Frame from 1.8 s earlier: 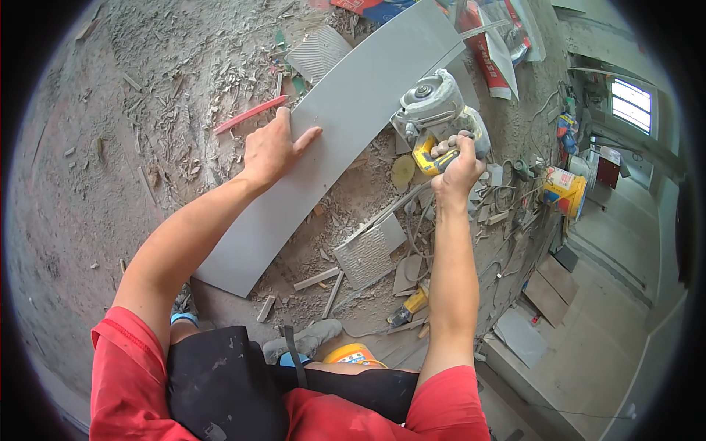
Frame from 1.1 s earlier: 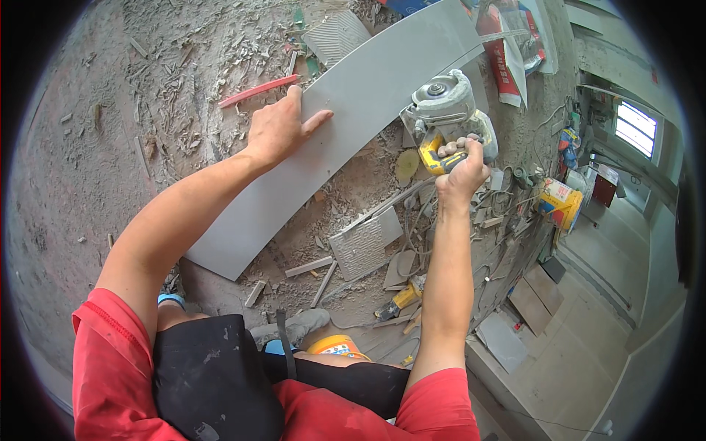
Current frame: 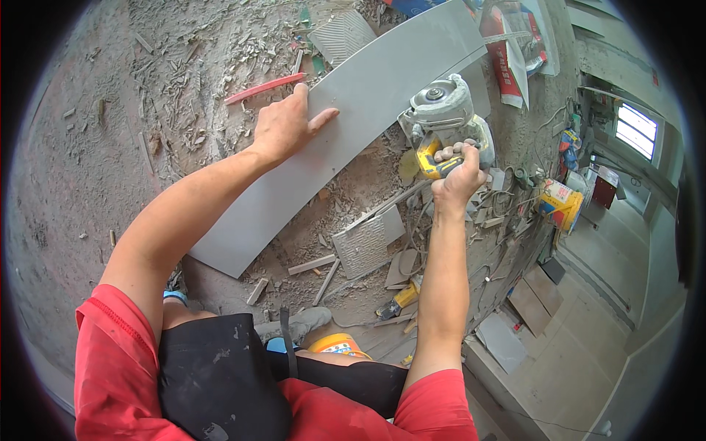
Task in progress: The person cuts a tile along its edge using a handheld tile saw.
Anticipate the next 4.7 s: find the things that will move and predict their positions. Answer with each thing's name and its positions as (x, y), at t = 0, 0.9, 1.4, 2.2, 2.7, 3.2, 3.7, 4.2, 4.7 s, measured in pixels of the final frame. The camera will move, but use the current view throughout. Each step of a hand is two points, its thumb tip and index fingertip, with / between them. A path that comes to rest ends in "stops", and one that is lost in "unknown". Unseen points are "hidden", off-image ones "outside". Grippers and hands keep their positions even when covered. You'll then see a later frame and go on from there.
yellow and gray handheld tile saw: (446, 125) (439, 129) (437, 131) (430, 136) (425, 139) (420, 144) (415, 149) (411, 154) (405, 157)
right hand: (465, 144)/(466, 142) (460, 151)/(461, 147) (456, 154)/(457, 151) (448, 160)/(450, 156) (444, 165)/(446, 160) unknown

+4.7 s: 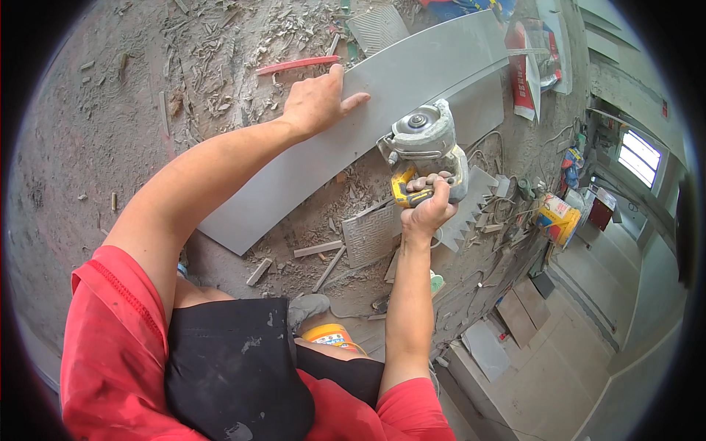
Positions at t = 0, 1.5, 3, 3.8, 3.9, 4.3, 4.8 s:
long gray tile: (372, 107) (372, 109) (370, 110) (370, 112) (371, 109) (372, 105) (373, 90)
yellow and gray handheld tile saw: (426, 150) (411, 164) (394, 175) (387, 183) (387, 181) (412, 222) (399, 286)
left hand: (366, 98)/(334, 84) (368, 98)/(336, 83) (369, 97)/(336, 82) (368, 97)/(336, 82) (371, 94)/(339, 78) (354, 94)/(327, 77) (267, 152)/(250, 156)
right hand: (440, 179)/(443, 173) (424, 193)/(428, 186) (408, 206)/(411, 198) (398, 213)/(403, 205) (399, 213)/(404, 205) (428, 257)/(431, 252) (416, 311)/(417, 306)

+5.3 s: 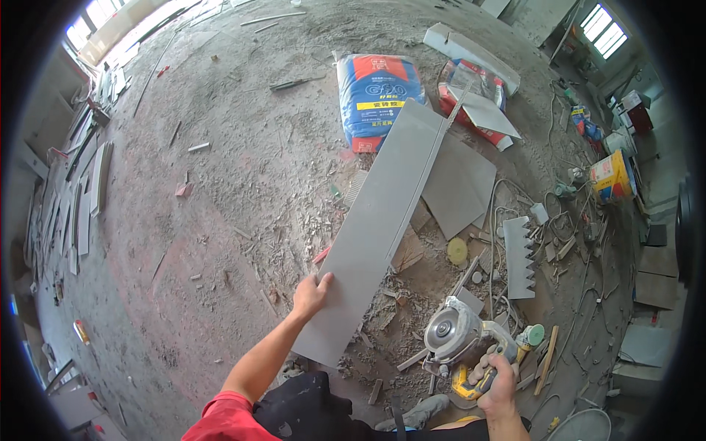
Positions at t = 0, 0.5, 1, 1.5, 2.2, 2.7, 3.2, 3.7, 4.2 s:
long gray tile: (375, 220) (369, 230) (364, 228) (370, 239) (373, 245) stops
yellow and gray handheld tile saw: (463, 342) (455, 342) (451, 326) (431, 291) (423, 267) (423, 266) (421, 267) (417, 268) (415, 269)
left hand: (329, 275)/(319, 288) (296, 335)/(286, 329) (280, 346)/(283, 341) (298, 351)/(308, 346) stops
right hand: (490, 357)/(492, 352) (482, 353)/(481, 348) (481, 339)/(479, 334) (458, 306)/(458, 299) (442, 285)/(444, 278) (441, 284)/(443, 276) (439, 283)/(440, 277) (434, 284)/(435, 277) (433, 285)/(434, 279)

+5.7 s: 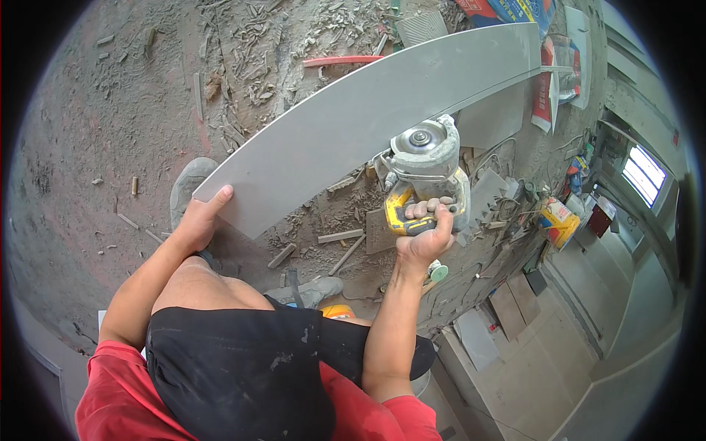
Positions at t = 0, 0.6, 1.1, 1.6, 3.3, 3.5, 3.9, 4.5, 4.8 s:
yellow and gray handheld tile saw: (425, 173) (421, 174) (416, 177) (412, 179) (392, 191) (388, 193) (384, 196) (376, 202) (373, 205)
right hand: (441, 206)/(446, 199) (436, 208)/(440, 201) (430, 212)/(434, 203) (424, 215)/(429, 207) (405, 229)/(408, 220) (401, 231)/(404, 222) (396, 235)/(399, 225) (387, 239)/(391, 233) (384, 243)/(386, 238)

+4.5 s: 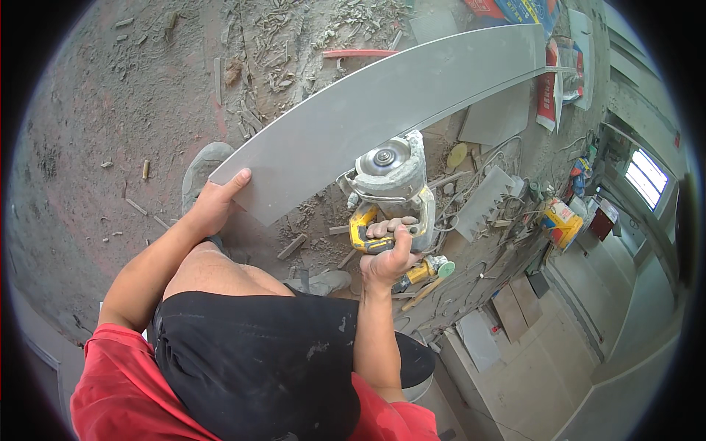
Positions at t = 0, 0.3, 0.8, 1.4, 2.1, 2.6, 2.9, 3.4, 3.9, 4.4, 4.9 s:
long gray tile: (383, 99) (384, 98) (384, 100) (397, 100) (449, 71) (440, 70) (438, 69) (436, 71) (437, 72) stops
yellow and gray handheld tile saw: (392, 190) (389, 192) (384, 195) (383, 202) (459, 223) (455, 192) (452, 187) (449, 184) (450, 181) (457, 175) (453, 171)
left hand: (247, 168)/(256, 164) (247, 168)/(255, 164) (248, 168)/(256, 163) (251, 170)/(257, 164) (319, 122)/(318, 119) (316, 127)/(311, 120) (317, 127)/(312, 122) (318, 129)/(312, 127) (320, 130)/(314, 128) (319, 134)/(315, 128) (324, 136)/(315, 128)
right hand: (402, 226)/(405, 221) (399, 229)/(401, 225) (394, 234)/(394, 231) (393, 244)/(395, 237) (460, 266)/(463, 255) (459, 233)/(462, 223) (456, 227)/(460, 217) (453, 222)/(454, 213) (454, 219)/(453, 210) (459, 208)/(462, 199) (459, 205)/(461, 197)

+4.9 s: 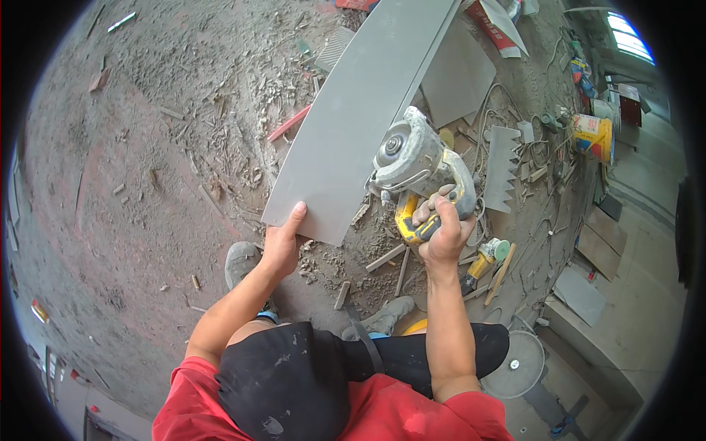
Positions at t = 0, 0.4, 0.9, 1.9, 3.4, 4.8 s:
yellow and gray handheld tile saw: (419, 171) (417, 174) (415, 176) (411, 186) (406, 205) hidden
right hand: (441, 199)/(441, 190) (442, 202)/(444, 190) (443, 204)/(443, 194) (440, 215)/(441, 205) (434, 235)/(436, 224) unknown

